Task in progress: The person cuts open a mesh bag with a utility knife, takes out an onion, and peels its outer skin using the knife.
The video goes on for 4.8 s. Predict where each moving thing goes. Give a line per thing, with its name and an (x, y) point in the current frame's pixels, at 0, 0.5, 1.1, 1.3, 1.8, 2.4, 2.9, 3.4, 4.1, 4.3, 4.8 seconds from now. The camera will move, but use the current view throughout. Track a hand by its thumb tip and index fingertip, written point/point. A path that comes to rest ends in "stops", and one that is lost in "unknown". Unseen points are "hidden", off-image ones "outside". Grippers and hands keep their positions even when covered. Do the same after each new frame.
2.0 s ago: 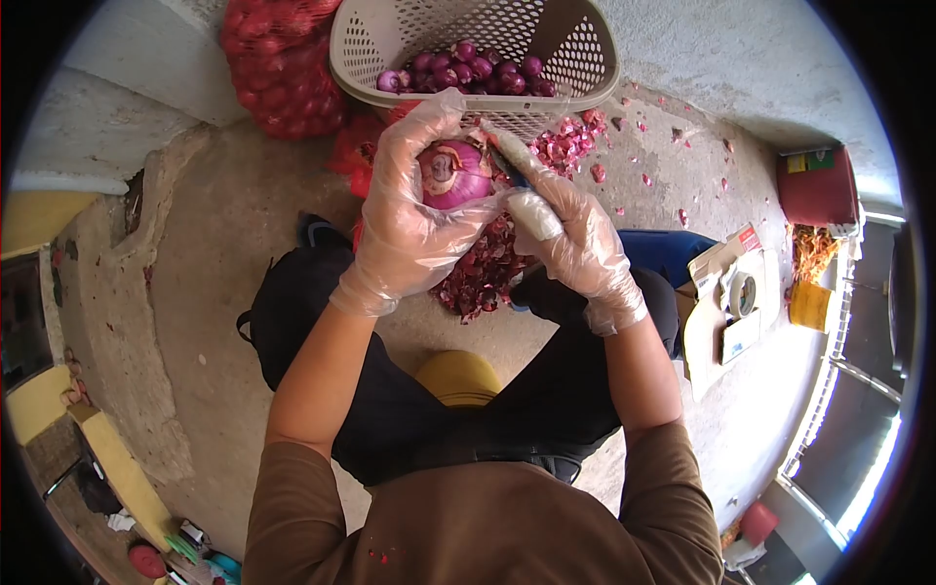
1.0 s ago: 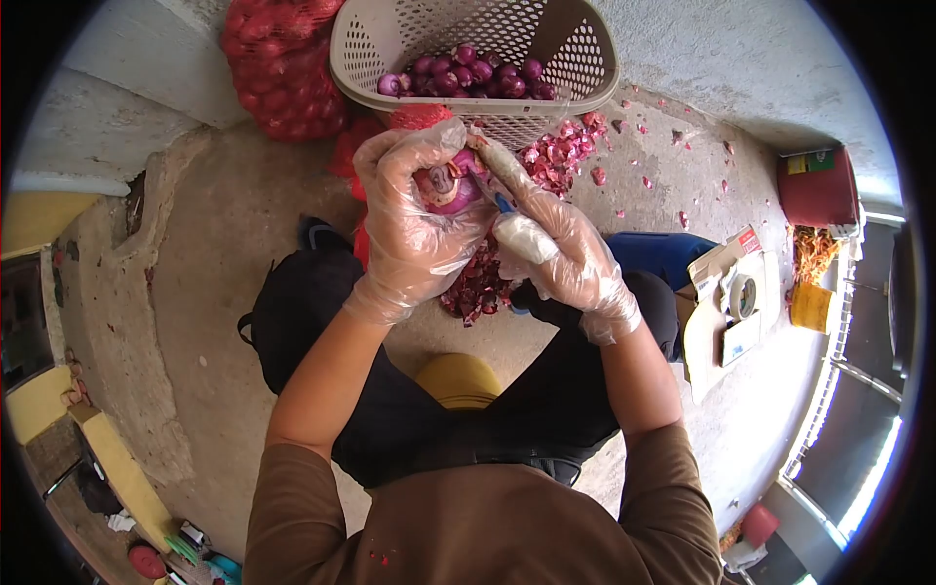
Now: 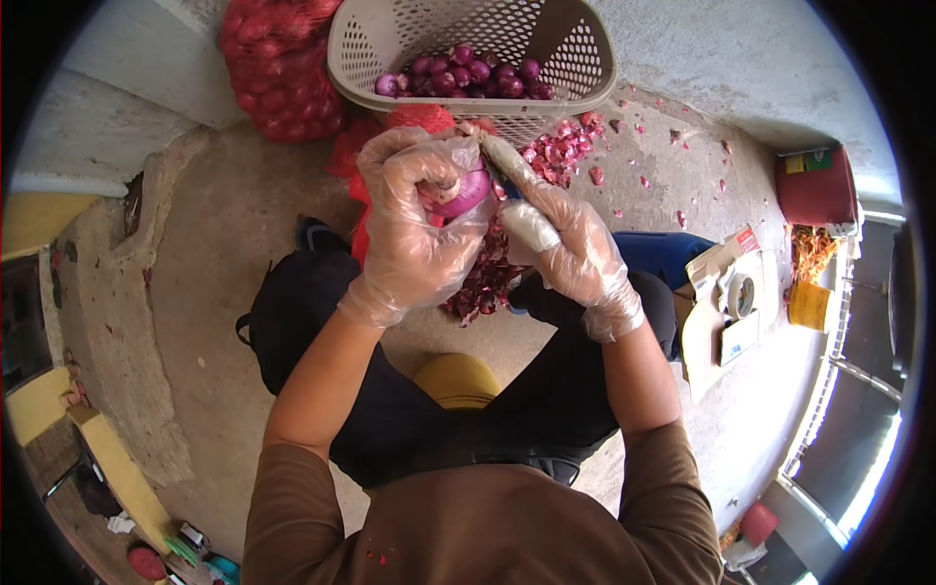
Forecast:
large red onion: (455, 184) (446, 174) (455, 180) (447, 174) (443, 171) (446, 166) (456, 163) stops
blue utility knife: (505, 184) (512, 193) (530, 177) (525, 193) (503, 199) (532, 175) (515, 184) (534, 186) (514, 190) (518, 186) (522, 195)
left hand: (477, 208)/(452, 162) (453, 222)/(429, 134) (435, 185)/(460, 124) (420, 174)/(450, 120) (435, 190)/(441, 117) (446, 197)/(442, 112) (482, 214)/(442, 122) (477, 210)/(446, 120) (483, 212)/(451, 131) stops
right hand: (508, 213)/(493, 146) (520, 216)/(497, 145) (528, 203)/(513, 141) (524, 219)/(516, 140) (504, 229)/(490, 153) (527, 205)/(521, 133) (516, 217)/(503, 153) (536, 209)/(530, 128) (521, 223)/(503, 142) (520, 216)/(505, 140) (526, 220)/(517, 134)

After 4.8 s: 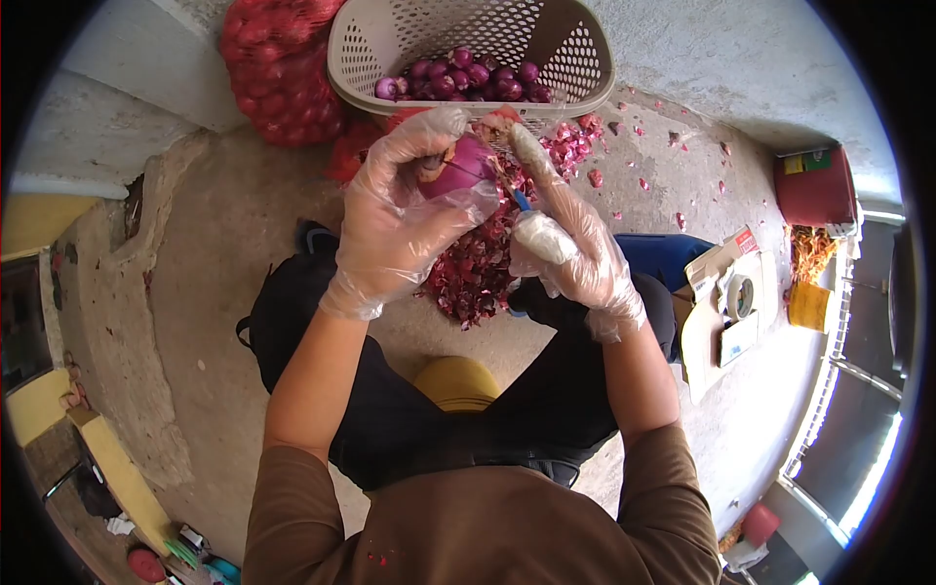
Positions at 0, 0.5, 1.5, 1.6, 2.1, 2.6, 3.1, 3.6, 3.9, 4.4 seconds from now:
blue utility knife: (519, 197) (515, 194) (514, 195) (514, 189) (528, 178) (506, 202) (494, 206) (493, 207) (491, 204) (514, 182)
left hand: (476, 215)/(452, 136) (477, 210)/(455, 148) (473, 215)/(443, 132) (468, 215)/(444, 133) (451, 199)/(447, 117) (411, 164)/(448, 114) (429, 169)/(437, 115) (431, 180)/(440, 115) (431, 181)/(437, 115) (429, 183)/(446, 115)
right hand: (523, 222)/(514, 138) (514, 221)/(501, 150) (520, 220)/(505, 138) (517, 222)/(499, 146) (528, 201)/(519, 141) (504, 227)/(515, 132) (491, 233)/(488, 146) (490, 232)/(488, 145) (486, 232)/(485, 146) (504, 213)/(503, 138)

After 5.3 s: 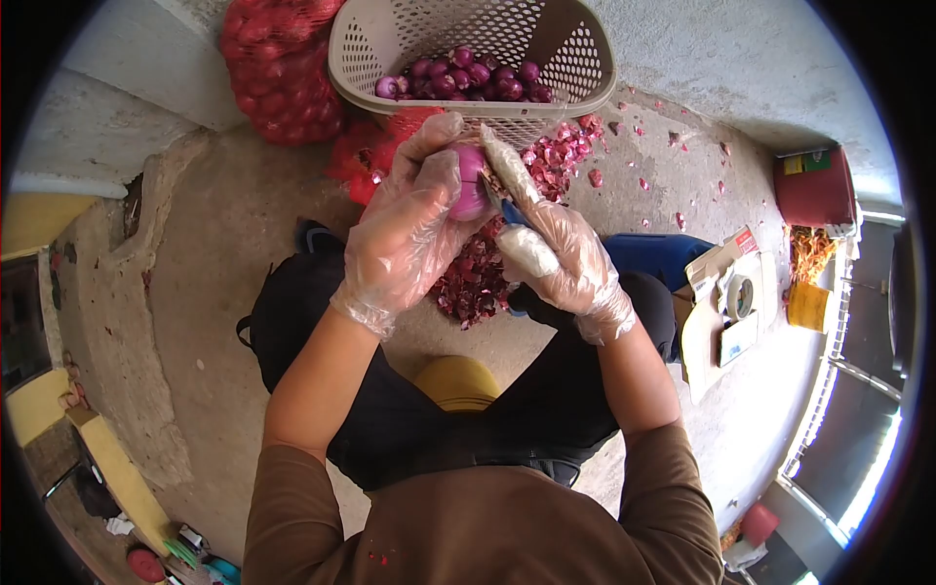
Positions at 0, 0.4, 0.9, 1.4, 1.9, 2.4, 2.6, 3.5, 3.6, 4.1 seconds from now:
blue utility knife: (507, 209) (501, 198) (503, 195) (527, 177) (533, 175) (496, 211) (492, 210) (504, 215) stops
left hand: (437, 176)/(454, 117) (446, 185)/(455, 120) (440, 179)/(451, 121) (431, 188)/(444, 126) (410, 162)/(437, 116) (397, 136)/(454, 114) (390, 142)/(458, 116) (380, 135)/(455, 112) (376, 138)/(453, 115) (382, 143)/(464, 129)
right hand: (506, 244)/(492, 156) (498, 232)/(491, 158) (502, 223)/(489, 149) (525, 201)/(514, 139) (526, 201)/(525, 128) (492, 236)/(487, 154) (495, 238)/(482, 162) (499, 241)/(495, 150) (500, 241)/(493, 148) (501, 236)/(484, 156)

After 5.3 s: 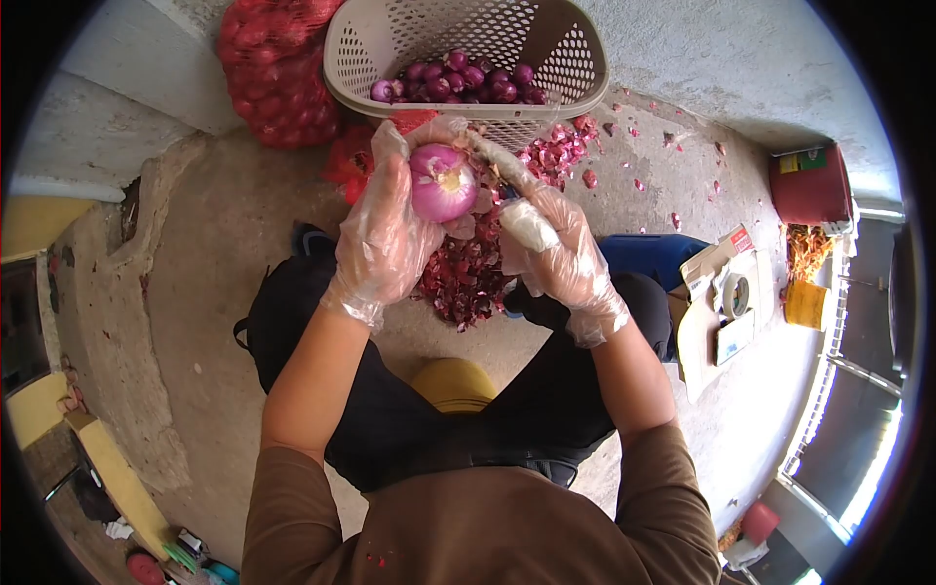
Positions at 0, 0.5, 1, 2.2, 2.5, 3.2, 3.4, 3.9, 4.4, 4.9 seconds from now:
blue utility knife: (506, 192) (495, 211) (490, 210) (496, 207) (495, 217) (519, 176) (512, 209) (498, 195) (528, 175) (534, 182)
left hand: (375, 135)/(451, 122) (361, 138)/(451, 129) (379, 142)/(451, 135) (388, 146)/(456, 133) (390, 145)/(460, 138) (379, 137)/(451, 126) (397, 151)/(453, 127) (399, 154)/(468, 136) (398, 158)/(467, 136) (435, 174)/(460, 126)
right hand: (513, 210)/(485, 154) (495, 238)/(488, 151) (490, 233)/(470, 159) (491, 233)/(484, 147) (492, 238)/(488, 152) (514, 206)/(508, 141) (508, 229)/(509, 137) (500, 228)/(482, 160) (523, 201)/(514, 140) (533, 210)/(526, 129)

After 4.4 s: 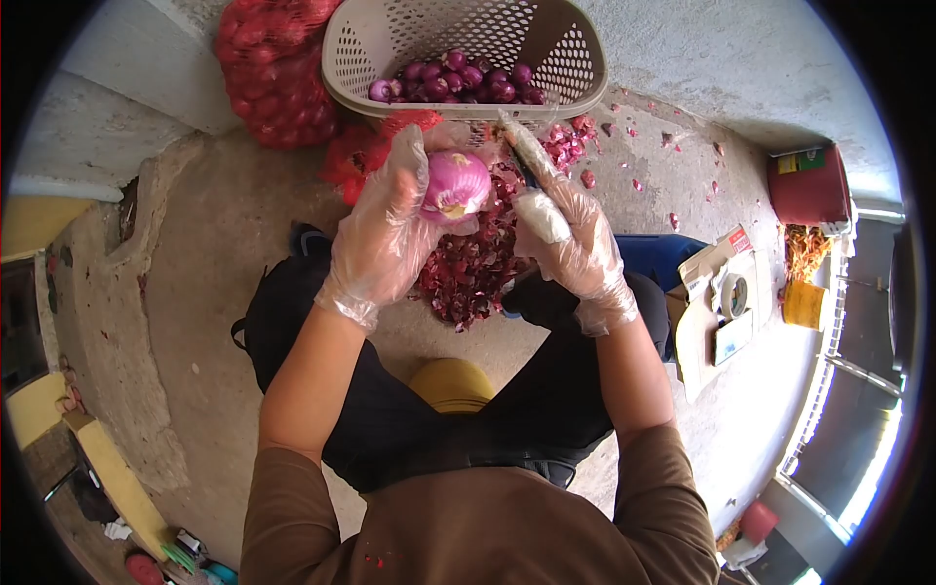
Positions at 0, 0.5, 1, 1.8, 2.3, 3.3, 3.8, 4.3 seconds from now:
large red onion: (455, 186) (455, 182) (445, 189) (435, 173) (448, 184) stops
blue utility knife: (526, 175) (533, 182) (504, 206) (527, 182) (507, 202) (503, 202) (516, 199) (503, 200)
left hand: (396, 158)/(465, 136) (433, 175)/(458, 126) (458, 226)/(447, 128) (450, 213)/(423, 127) (450, 220)/(440, 140) (459, 232)/(437, 155) (462, 232)/(433, 154) (457, 231)/(444, 162)
right hand: (522, 202)/(513, 141) (532, 211)/(525, 129) (505, 232)/(484, 165) (524, 206)/(512, 141) (505, 226)/(495, 143) (505, 227)/(484, 162) (519, 222)/(495, 149) (507, 231)/(488, 175)

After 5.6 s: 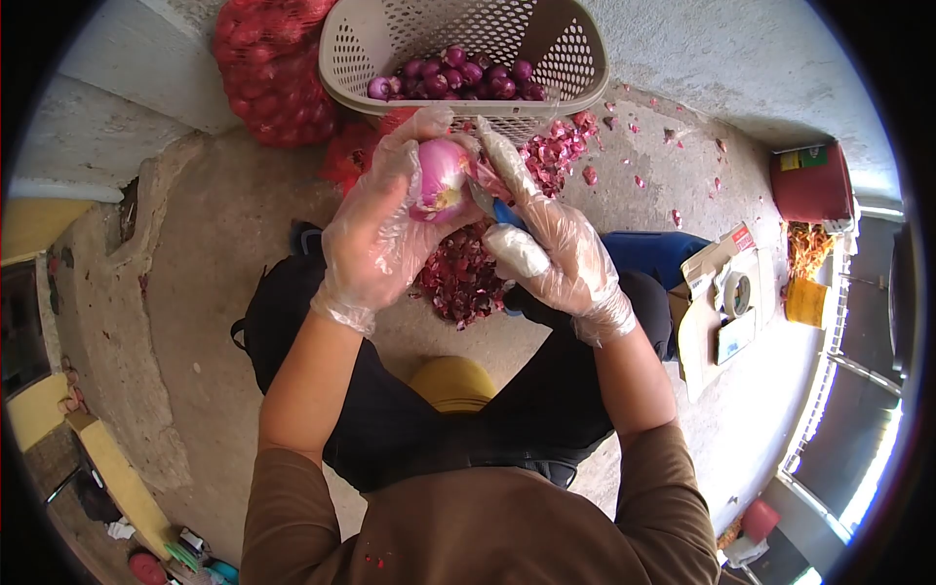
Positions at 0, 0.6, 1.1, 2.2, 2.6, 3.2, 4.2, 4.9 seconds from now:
blue utility knife: (499, 211) (502, 195) (507, 214) (498, 216) (497, 199) (498, 203) (495, 191) (497, 204)
left hand: (393, 163)/(440, 121) (388, 149)/(456, 134) (391, 165)/(458, 133) (390, 161)/(443, 123) (389, 164)/(449, 121) (414, 175)/(438, 119) (436, 181)/(442, 125) (429, 183)/(437, 127)
right hand: (494, 239)/(493, 145) (504, 223)/(490, 147) (499, 241)/(490, 148) (494, 239)/(492, 140) (495, 228)/(480, 157) (496, 233)/(483, 151) (494, 223)/(487, 146) (493, 232)/(483, 152)

